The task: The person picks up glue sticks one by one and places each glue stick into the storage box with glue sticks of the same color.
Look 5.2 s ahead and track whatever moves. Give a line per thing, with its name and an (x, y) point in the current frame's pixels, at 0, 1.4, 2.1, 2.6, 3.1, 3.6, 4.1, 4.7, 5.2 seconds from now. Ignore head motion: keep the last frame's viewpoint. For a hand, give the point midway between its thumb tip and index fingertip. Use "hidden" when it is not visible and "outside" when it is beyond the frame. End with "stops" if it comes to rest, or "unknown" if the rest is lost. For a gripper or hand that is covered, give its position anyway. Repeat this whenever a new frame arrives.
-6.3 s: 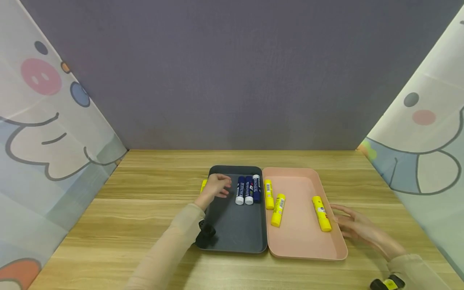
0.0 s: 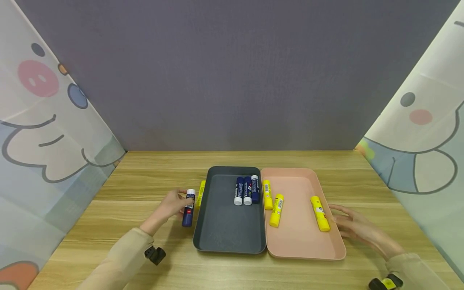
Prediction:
dark blue glue stick with white end: (188, 208) (218, 191) (225, 190) (226, 192) (211, 194) stops
left hand: (187, 200) (217, 183) (224, 183) (226, 186) (225, 185) (222, 183) (214, 181) (204, 181) (197, 183)

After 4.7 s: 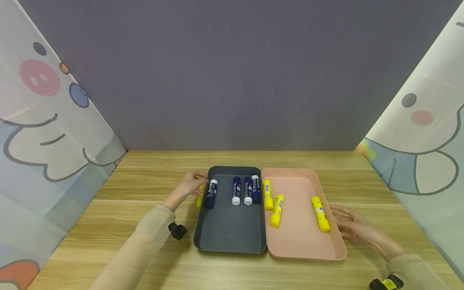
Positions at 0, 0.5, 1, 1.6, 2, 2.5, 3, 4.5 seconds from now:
yellow glue stick: (200, 197) (200, 197) (200, 197) (200, 197) (202, 193) (201, 193) (200, 192) (198, 186)
left hand: (204, 181) (198, 183) (196, 188) (197, 192) (198, 193) (198, 194) (196, 195) (193, 187)

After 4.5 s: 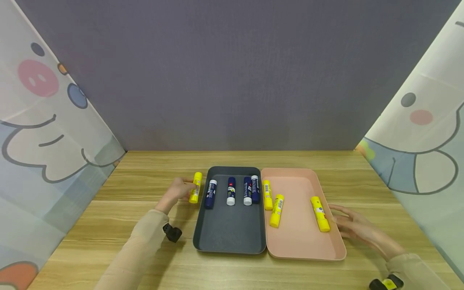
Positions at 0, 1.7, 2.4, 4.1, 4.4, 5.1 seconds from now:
yellow glue stick: (196, 188) (236, 181) (257, 184) (288, 207) (304, 222) (304, 222)
left hand: (192, 187) (236, 179) (258, 182) (291, 208) (291, 206) (281, 201)

